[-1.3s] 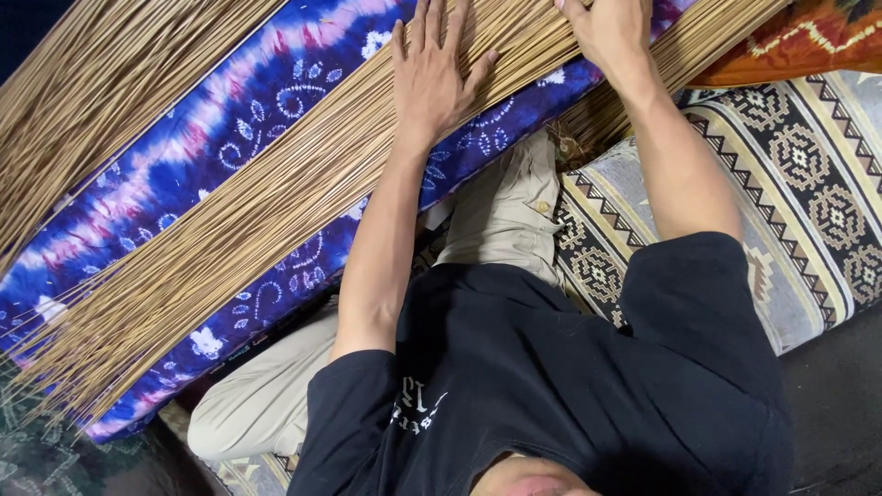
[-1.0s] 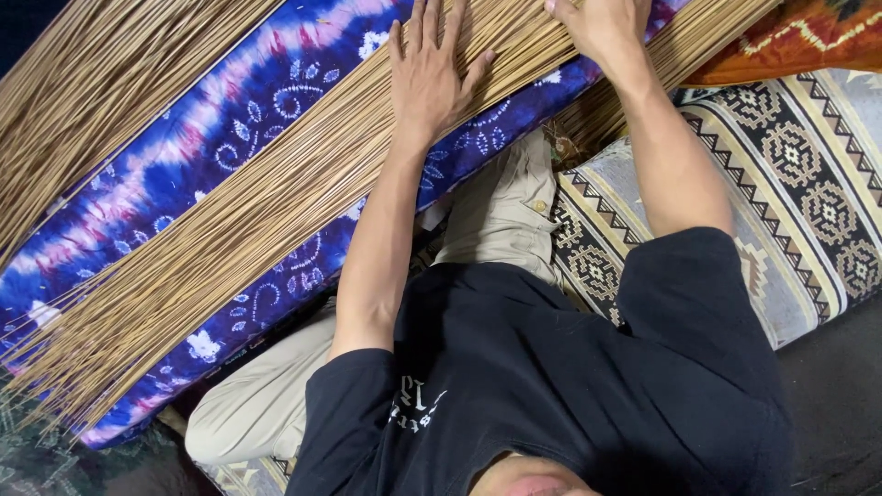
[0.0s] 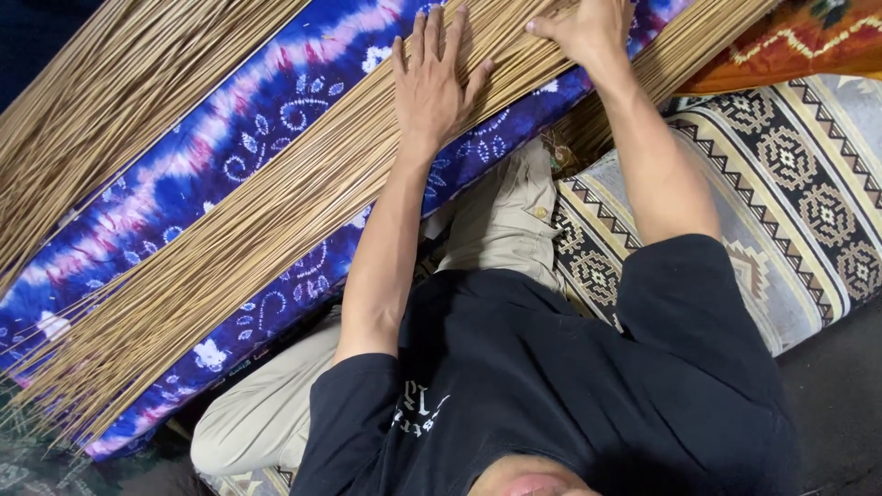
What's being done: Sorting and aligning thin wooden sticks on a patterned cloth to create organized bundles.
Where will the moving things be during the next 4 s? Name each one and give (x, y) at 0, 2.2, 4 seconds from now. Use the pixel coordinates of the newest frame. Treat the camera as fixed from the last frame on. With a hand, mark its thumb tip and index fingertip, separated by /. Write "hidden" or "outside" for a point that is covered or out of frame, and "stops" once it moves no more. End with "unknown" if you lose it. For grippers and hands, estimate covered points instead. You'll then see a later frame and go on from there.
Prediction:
right hand: (530, 23)/outside (593, 5)/outside (536, 24)/(538, 24)

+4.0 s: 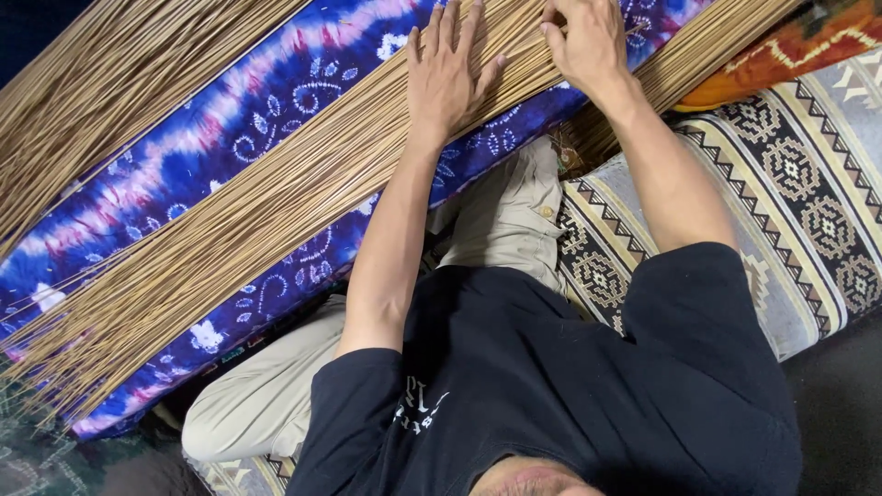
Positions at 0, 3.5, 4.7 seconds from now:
left hand: (503, 55)/outside (504, 64)/(490, 16) (504, 62)/(489, 18)
right hand: (548, 20)/(549, 20) outside outside

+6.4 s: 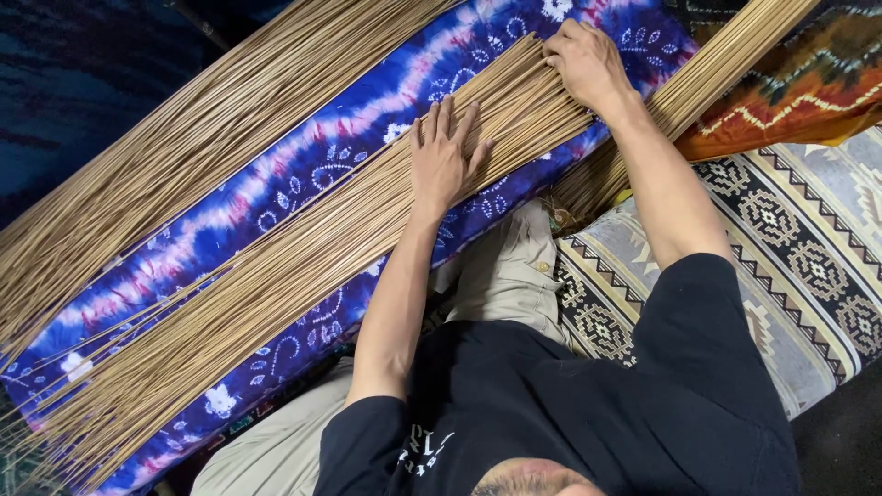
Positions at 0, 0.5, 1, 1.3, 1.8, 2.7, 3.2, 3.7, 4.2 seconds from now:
right hand: (552, 54)/(547, 47) (515, 76)/(517, 76) (511, 79)/(511, 81) (509, 85)/(508, 85) (506, 88)/(503, 87) (557, 54)/(561, 51) (551, 67)/(560, 58) (550, 78)/(556, 78) (533, 80)/(546, 81)

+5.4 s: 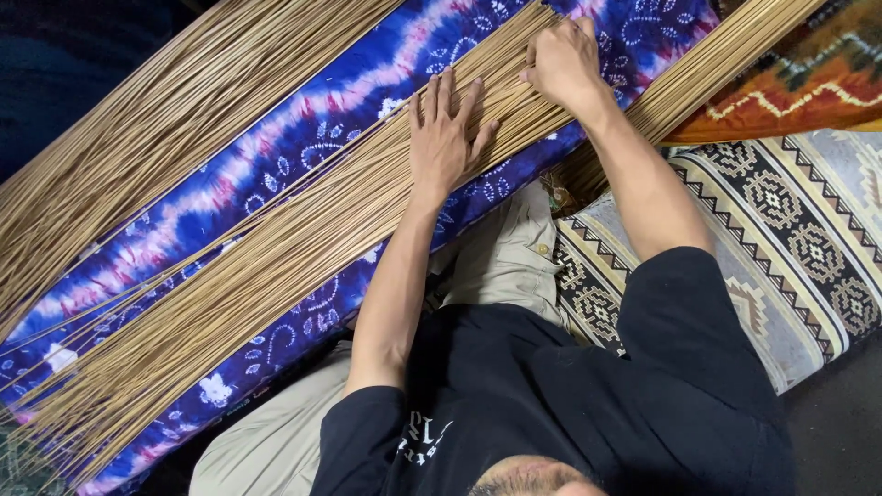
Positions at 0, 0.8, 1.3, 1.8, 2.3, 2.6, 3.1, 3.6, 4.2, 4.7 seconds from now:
left hand: (497, 120)/(476, 78) (498, 123)/(478, 78) (499, 124)/(477, 78) (499, 125)/(477, 79) (498, 124)/(477, 79) (497, 124)/(475, 80) (502, 130)/(470, 77) (513, 148)/(470, 79) (397, 148)/(348, 102) (256, 221)/(217, 208)
right hand: (525, 72)/(537, 65) (541, 60)/(545, 49) (555, 45)/(563, 36) (565, 34)/(568, 32) (566, 38)/(570, 24) (546, 60)/(575, 12) (543, 64)/(567, 6) (564, 44)/outside (428, 73)/(432, 35) (291, 179)/(286, 148)

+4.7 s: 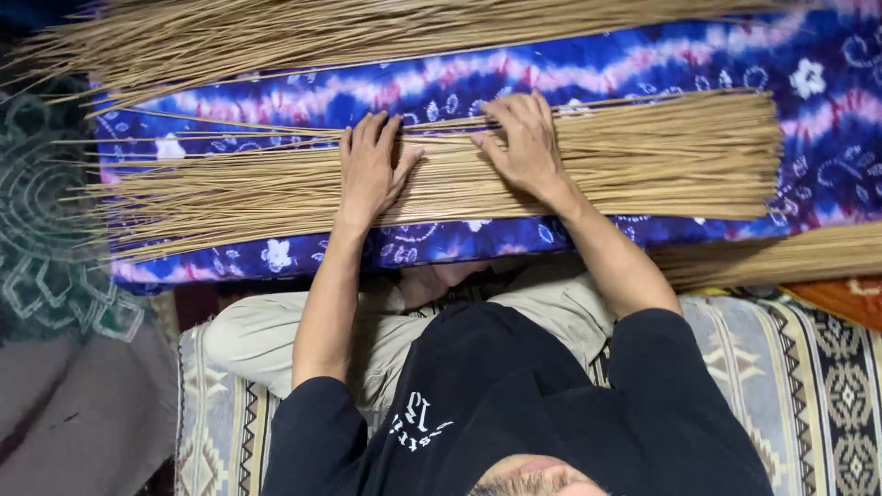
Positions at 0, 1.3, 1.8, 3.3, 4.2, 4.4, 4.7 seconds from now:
single thin wooden stick: hidden hidden (460, 64) (495, 45) (522, 30) (521, 44) (579, 60)
left hand: (422, 152)/(397, 120) (430, 88)/(411, 59) (428, 93)/(407, 67) (382, 72)/(388, 54) (321, 117)/(324, 102) (348, 135)/(352, 118) (355, 162)/(355, 142)
right hand: (474, 138)/(483, 109) (477, 81)/(493, 47) (494, 75)/(497, 58) (515, 34)/(518, 34) (548, 28)/outside (496, 81)/(532, 12) (608, 68)/outside

